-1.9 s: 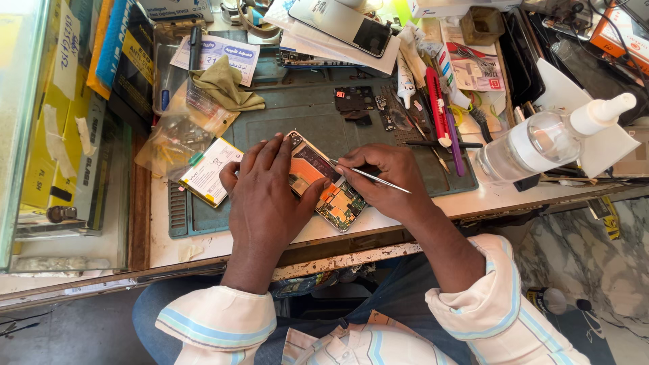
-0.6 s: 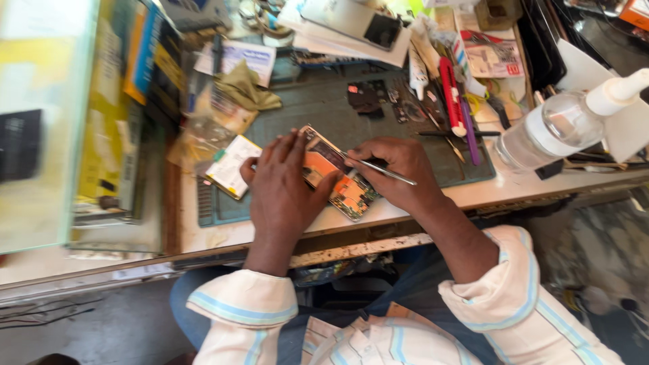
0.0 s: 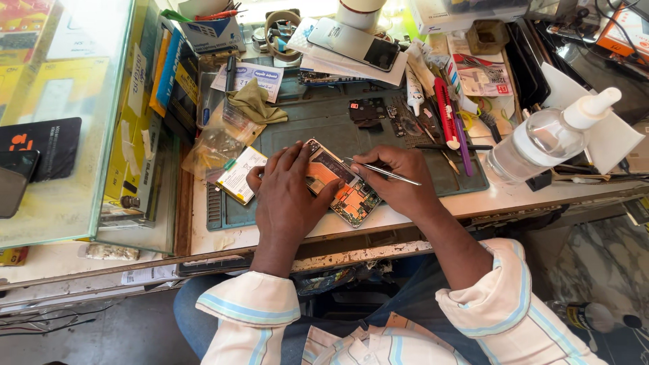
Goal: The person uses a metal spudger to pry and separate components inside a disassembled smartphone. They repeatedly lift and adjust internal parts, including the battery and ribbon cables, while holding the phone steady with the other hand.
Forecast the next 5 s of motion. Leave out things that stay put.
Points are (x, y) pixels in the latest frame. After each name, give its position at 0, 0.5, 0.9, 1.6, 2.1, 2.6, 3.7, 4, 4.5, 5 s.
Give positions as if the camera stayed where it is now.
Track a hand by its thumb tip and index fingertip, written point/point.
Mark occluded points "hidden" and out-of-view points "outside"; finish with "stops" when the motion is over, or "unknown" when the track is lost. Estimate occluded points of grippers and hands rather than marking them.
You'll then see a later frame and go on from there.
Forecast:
metal tweezers: (385, 172) (381, 179) (377, 186) (378, 186) (376, 188) (385, 176) (391, 171) (391, 165) (381, 169) (383, 171)
left hand: (337, 186)/(304, 144) (336, 162)/(340, 154) (337, 161)/(341, 161) (331, 149)/(333, 151) (318, 137)/(319, 135) (367, 257)/(374, 256) (374, 295)/(383, 298) (331, 199)/(325, 182) (332, 180)/(299, 140) (360, 291)/(358, 268)

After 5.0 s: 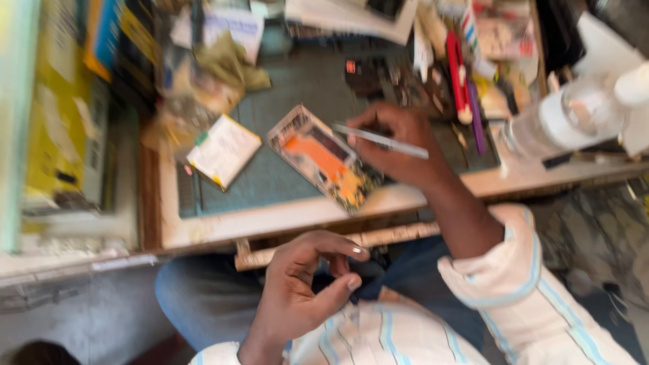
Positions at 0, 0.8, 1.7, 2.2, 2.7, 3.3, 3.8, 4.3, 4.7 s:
left hand: (353, 282)/(351, 256) (331, 273)/(340, 265) (319, 145)/(288, 106) (317, 150)/(288, 109) (319, 148)/(289, 108) (322, 150)/(291, 110) (321, 144)/(301, 111) (331, 129)/(328, 120) (325, 129)/(325, 118)

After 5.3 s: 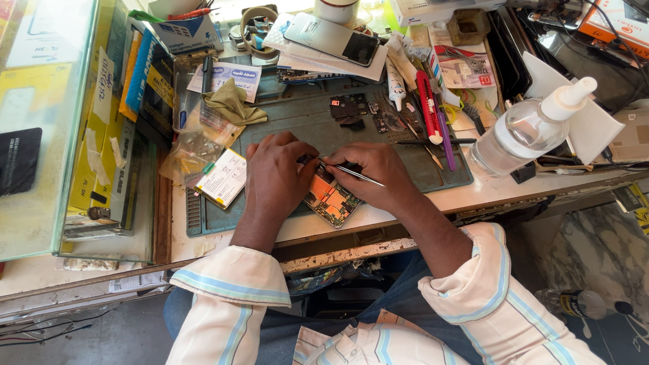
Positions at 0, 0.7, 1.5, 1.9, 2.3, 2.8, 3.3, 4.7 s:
left hand: (314, 163)/(314, 156) (318, 152)/(311, 146) (311, 145)/(304, 143) (307, 140)/(300, 140) (301, 127)/(294, 127) (286, 117)/(282, 119) (346, 269)/(354, 268) (309, 189)/(300, 157)

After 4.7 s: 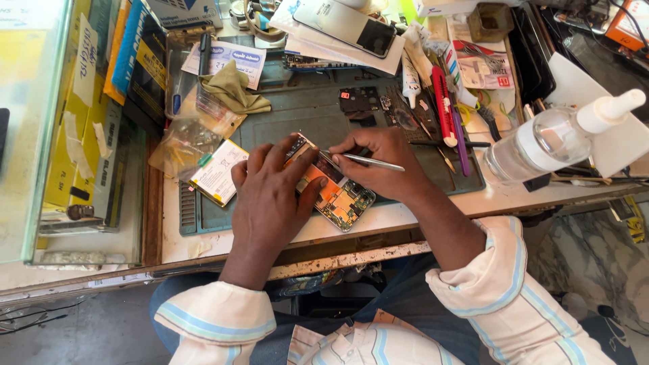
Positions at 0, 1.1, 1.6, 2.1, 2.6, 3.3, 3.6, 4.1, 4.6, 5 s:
metal tweezers: (365, 159) (365, 163) (358, 165) (358, 161) (358, 166) (361, 173) stops
left hand: (320, 184)/(312, 149) (323, 183)/(312, 155) (322, 186)/(313, 154) (315, 162)/(311, 154) (316, 151)/(315, 143) (310, 142)/(310, 142) (306, 139)/(304, 138) (297, 128)/(297, 126) (292, 111)/(290, 115) (283, 104)/(283, 107)

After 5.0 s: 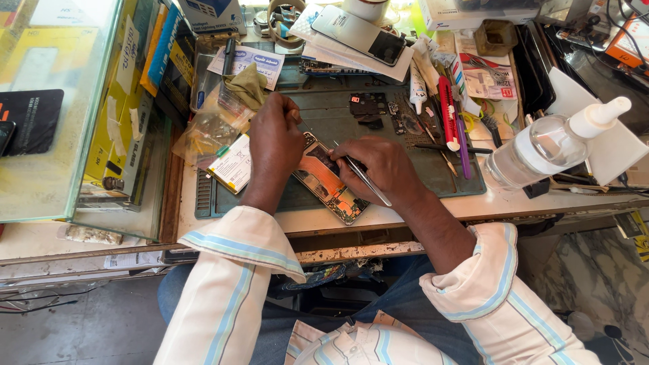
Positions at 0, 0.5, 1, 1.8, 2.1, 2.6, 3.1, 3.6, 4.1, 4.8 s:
metal tweezers: (362, 174) (362, 177) (368, 170) (372, 163) (371, 158) (378, 148) (383, 147) (384, 151) (375, 159) (374, 161)
left hand: (294, 105)/(294, 108) (267, 85)/(267, 89) (331, 230)/(331, 252) (335, 307)/(350, 302) (343, 309)/(340, 309) (333, 213)/(301, 167) (365, 235)/(295, 137) (356, 240)/(314, 127) (360, 249)/(305, 133) (360, 250)/(304, 133)
right hand: (338, 162)/(336, 156) (339, 164)/(336, 155) (342, 157)/(337, 149) (345, 147)/(341, 143) (348, 143)/(343, 129) (355, 136)/(352, 113) (357, 130)/(353, 111) (353, 135)/(354, 125) (347, 157)/(347, 145) (347, 159)/(349, 152)

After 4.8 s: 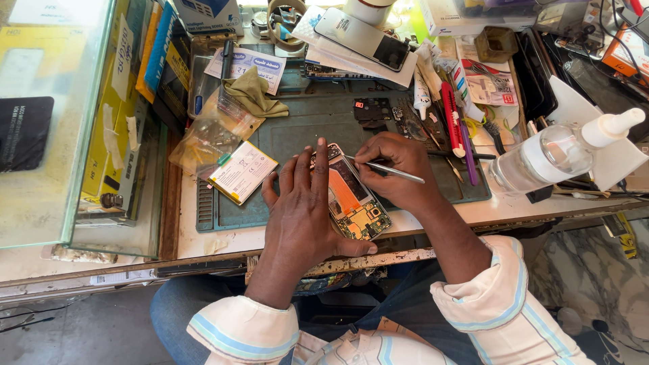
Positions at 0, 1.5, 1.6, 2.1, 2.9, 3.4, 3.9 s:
left hand: (375, 262)/(317, 141) (376, 261)/(317, 146) (374, 261)/(318, 146) (375, 259)/(319, 145) (375, 261)/(318, 147) (378, 260)/(315, 149) (358, 196)/(323, 146)

